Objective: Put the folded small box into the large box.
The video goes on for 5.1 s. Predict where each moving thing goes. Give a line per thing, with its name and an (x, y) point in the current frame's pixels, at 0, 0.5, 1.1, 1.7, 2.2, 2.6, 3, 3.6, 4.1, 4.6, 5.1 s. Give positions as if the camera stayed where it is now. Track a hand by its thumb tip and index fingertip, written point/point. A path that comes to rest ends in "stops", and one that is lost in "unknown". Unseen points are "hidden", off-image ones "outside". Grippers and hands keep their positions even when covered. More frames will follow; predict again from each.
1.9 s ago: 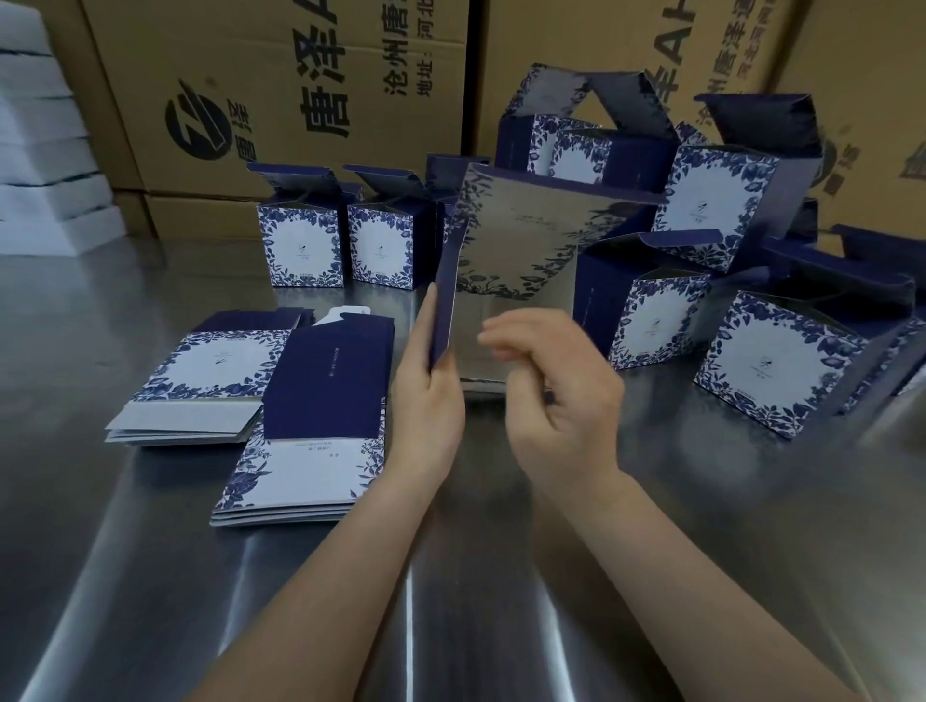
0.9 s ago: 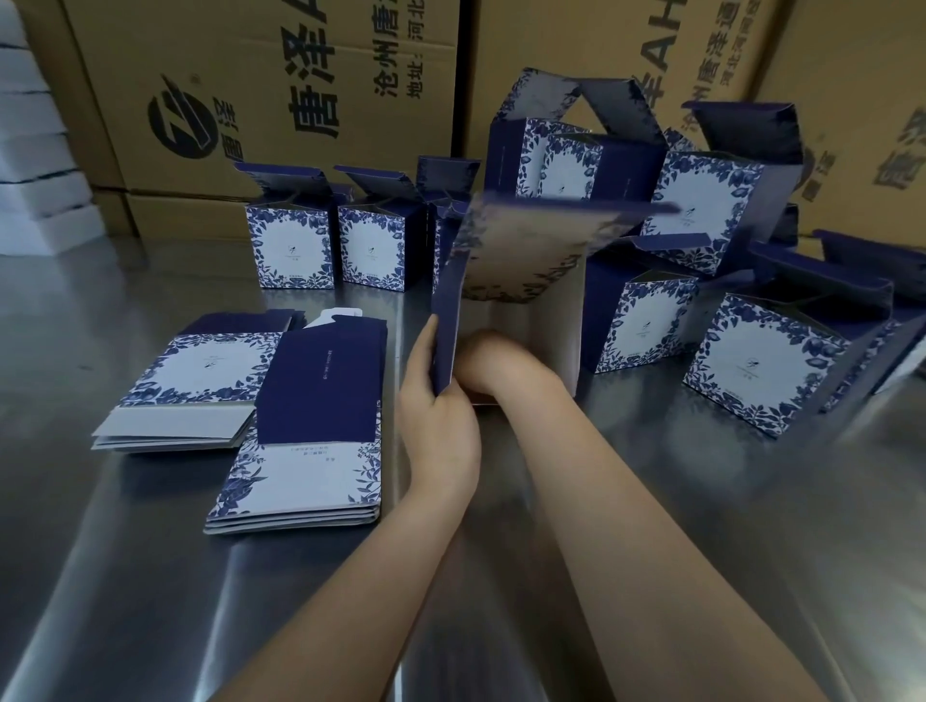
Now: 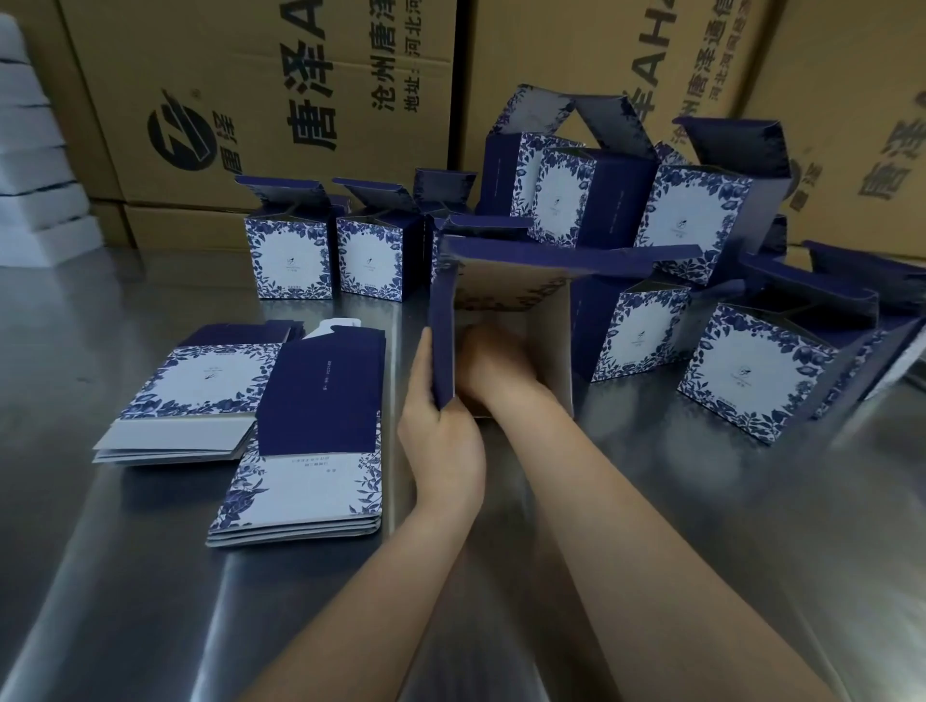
navy and white floral gift box: (506, 330) (511, 328) (497, 340) (493, 342) (498, 344) (504, 340) (500, 339) (503, 334) (494, 315) (516, 322) (508, 352)
left hand: (441, 390)/(426, 328) (444, 381)/(427, 329) (441, 389)/(423, 330) (434, 391)/(420, 332) (435, 394)/(421, 331) (436, 397)/(424, 336) (434, 394)/(425, 334) (433, 397)/(425, 335) (435, 363)/(391, 318) (440, 361)/(420, 299) (431, 342)/(404, 282)
right hand: (447, 350)/(450, 372) (451, 367)/(463, 393) (453, 363)/(457, 380) (443, 378)/(442, 404) (435, 384)/(437, 403) (429, 383)/(438, 397) (428, 381)/(432, 390) (436, 369)/(444, 385) (468, 339)/(454, 330) (642, 305)/(601, 299) (580, 294)/(577, 258)

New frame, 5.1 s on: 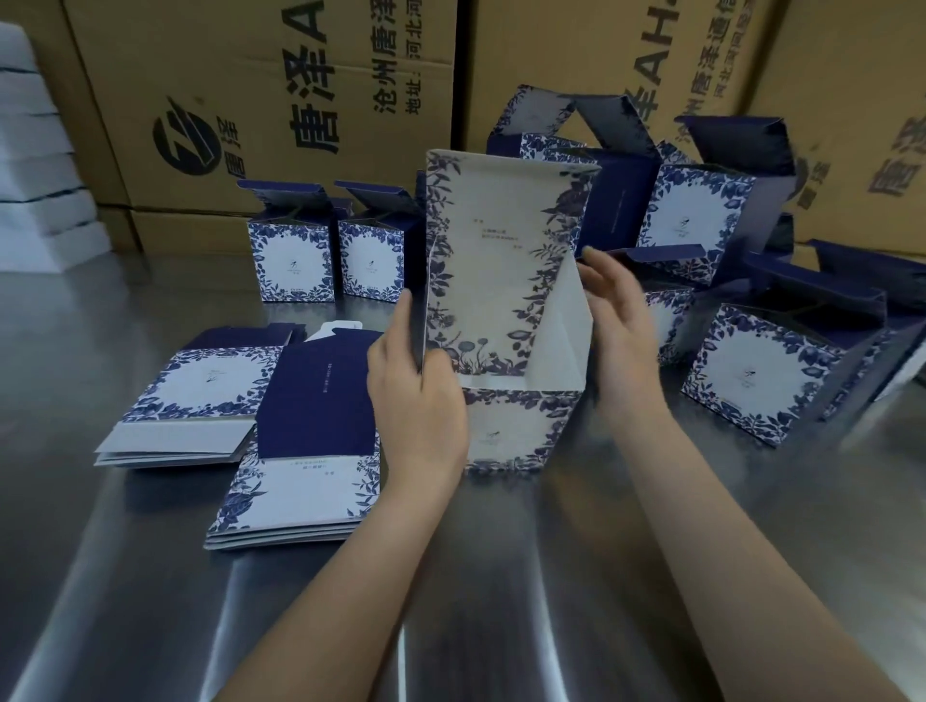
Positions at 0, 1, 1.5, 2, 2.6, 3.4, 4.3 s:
navy and white floral gift box: (506, 355) (528, 413) (517, 414) (479, 410) stops
left hand: (428, 345)/(402, 284) (465, 342)/(482, 323) (450, 355)/(462, 319) (416, 339)/(429, 331) (425, 336)/(427, 336) (424, 351)/(435, 324) (418, 332)/(425, 312)
right hand: (579, 296)/(576, 260) (563, 311)/(559, 251) (540, 341)/(551, 264) (514, 331)/(509, 284) (513, 339)/(497, 330) (523, 349)/(503, 334) (535, 336)/(514, 314)

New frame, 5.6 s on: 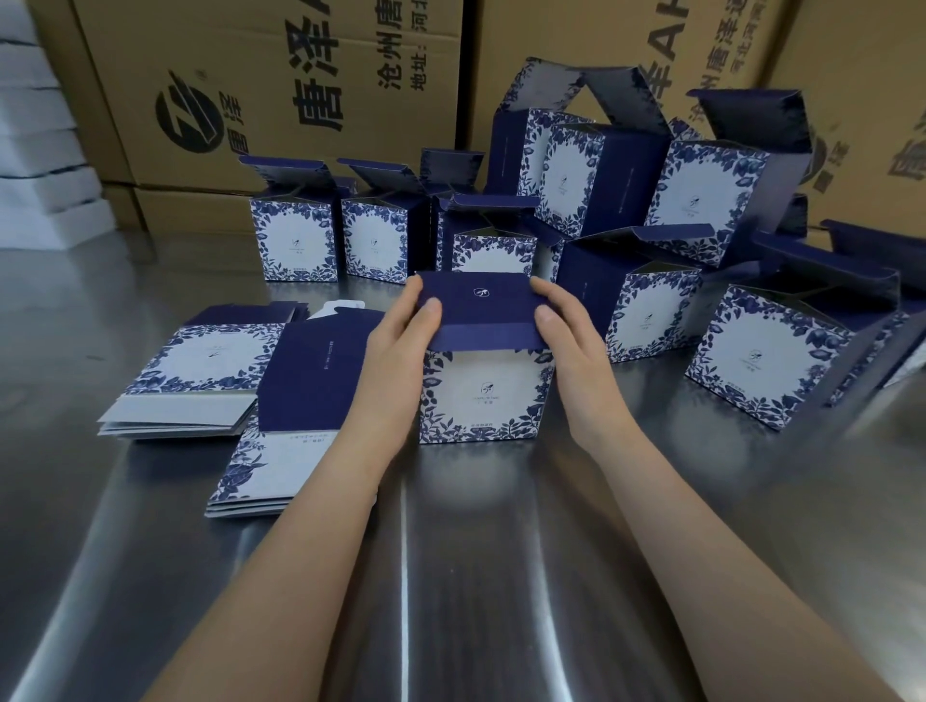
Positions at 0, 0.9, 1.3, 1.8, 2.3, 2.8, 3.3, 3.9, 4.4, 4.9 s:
navy and white floral gift box: (485, 359) (482, 349) (482, 349) (480, 349) (480, 349) (481, 349) (480, 346) (477, 342) (509, 104) (493, 181)
left hand: (436, 299)/(422, 274) (448, 322)/(461, 307) (472, 323)/(475, 307) (461, 320)/(465, 300) (451, 323)/(451, 297) (443, 320)/(453, 303) (467, 323)/(471, 306) (443, 319)/(444, 286) (495, 385)/(519, 385) (513, 408)/(538, 411)
right hand: (537, 308)/(523, 278) (520, 322)/(519, 302) (504, 324)/(506, 304) (518, 327)/(521, 303) (528, 324)/(530, 314) (534, 322)/(529, 312) (514, 330)/(516, 310) (517, 327)/(516, 302) (559, 79)/(565, 50) (534, 138)/(536, 120)

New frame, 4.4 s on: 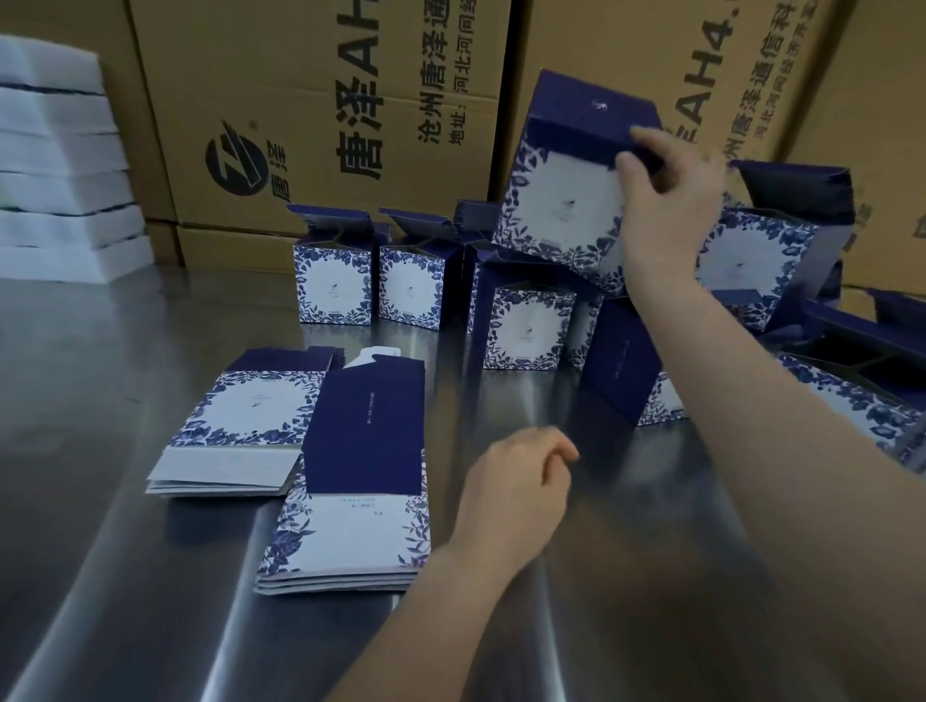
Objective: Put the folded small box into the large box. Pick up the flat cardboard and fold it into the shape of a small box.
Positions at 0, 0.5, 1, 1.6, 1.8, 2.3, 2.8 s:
navy and white floral gift box: (579, 181) (544, 242) (549, 235) (559, 232) stops
navy and white floral cardboard box blank: (320, 449) (320, 449) (320, 449) (320, 449) (329, 450) (393, 456) (480, 433)
left hand: (550, 453)/(574, 453) (567, 478)/(592, 481) (562, 462)/(588, 461) (441, 465)/(406, 420) (425, 459)/(412, 431) (496, 441)/(476, 414) (530, 414)/(505, 371)
right hand: (624, 157)/(631, 131) (584, 202)/(585, 185) (573, 235)/(604, 171) (551, 416)/(540, 377) (534, 443)/(516, 418) (520, 412)/(487, 422) (555, 423)/(532, 391)

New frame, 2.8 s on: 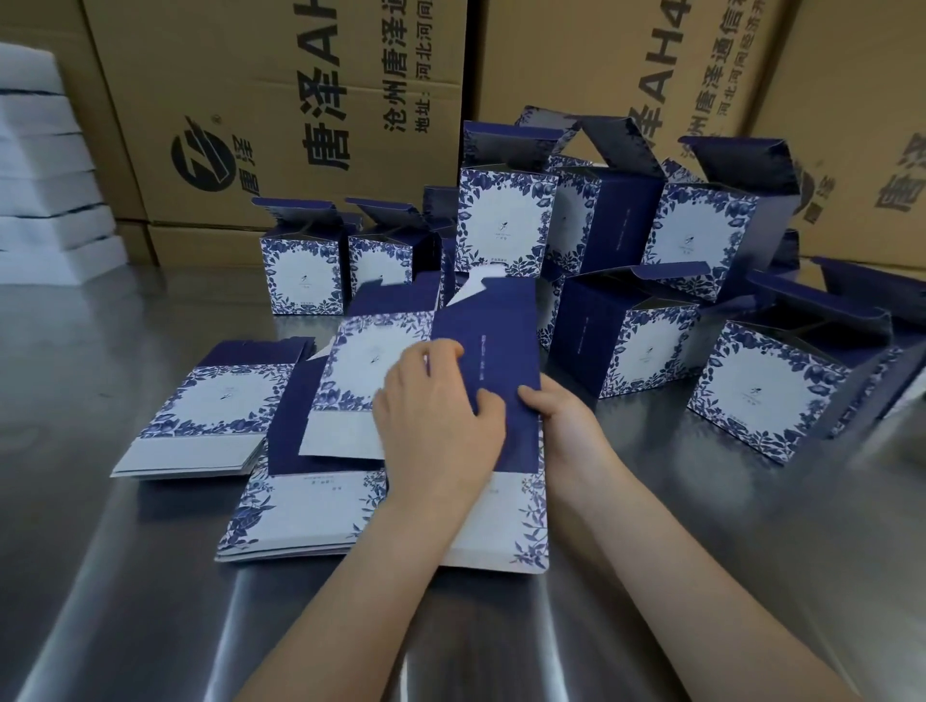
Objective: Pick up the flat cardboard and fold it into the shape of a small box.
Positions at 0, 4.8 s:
navy and white floral cardboard box blank: (427, 405) (518, 321)
left hand: (478, 386)/(454, 347) (442, 312)/(421, 277)
right hand: (508, 395)/(487, 367) (582, 315)/(568, 303)

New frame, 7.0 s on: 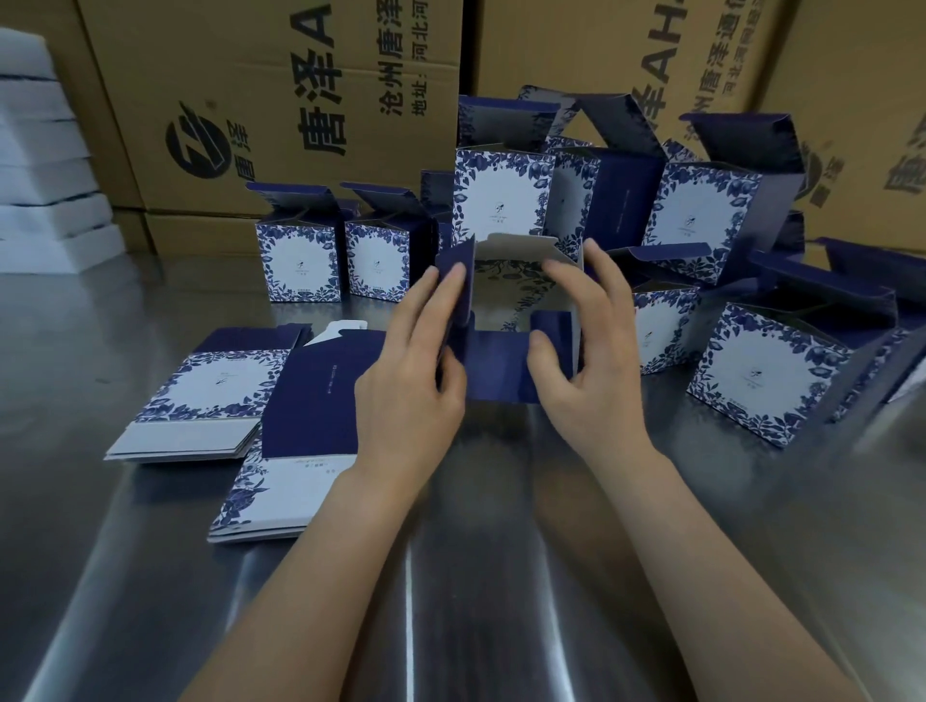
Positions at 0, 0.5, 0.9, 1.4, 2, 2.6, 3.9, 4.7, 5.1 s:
navy and white floral cardboard box blank: (506, 326) (504, 333) (502, 344) (508, 349) (503, 360) (502, 355) (506, 333) (507, 340) (505, 342)
left hand: (442, 356)/(456, 263) (482, 344)/(489, 291) (449, 350)/(473, 302) (447, 325)/(447, 290) (426, 302)/(429, 303) (434, 315)/(431, 291) (442, 347)/(431, 278) (440, 358)/(459, 281) (462, 338)/(464, 282)
right hand: (542, 332)/(549, 265) (577, 312)/(550, 252) (590, 317)/(541, 266) (544, 310)/(588, 262) (557, 303)/(571, 273) (565, 308)/(575, 275) (550, 340)/(565, 261) (560, 346)/(544, 274) (529, 333)/(542, 283)

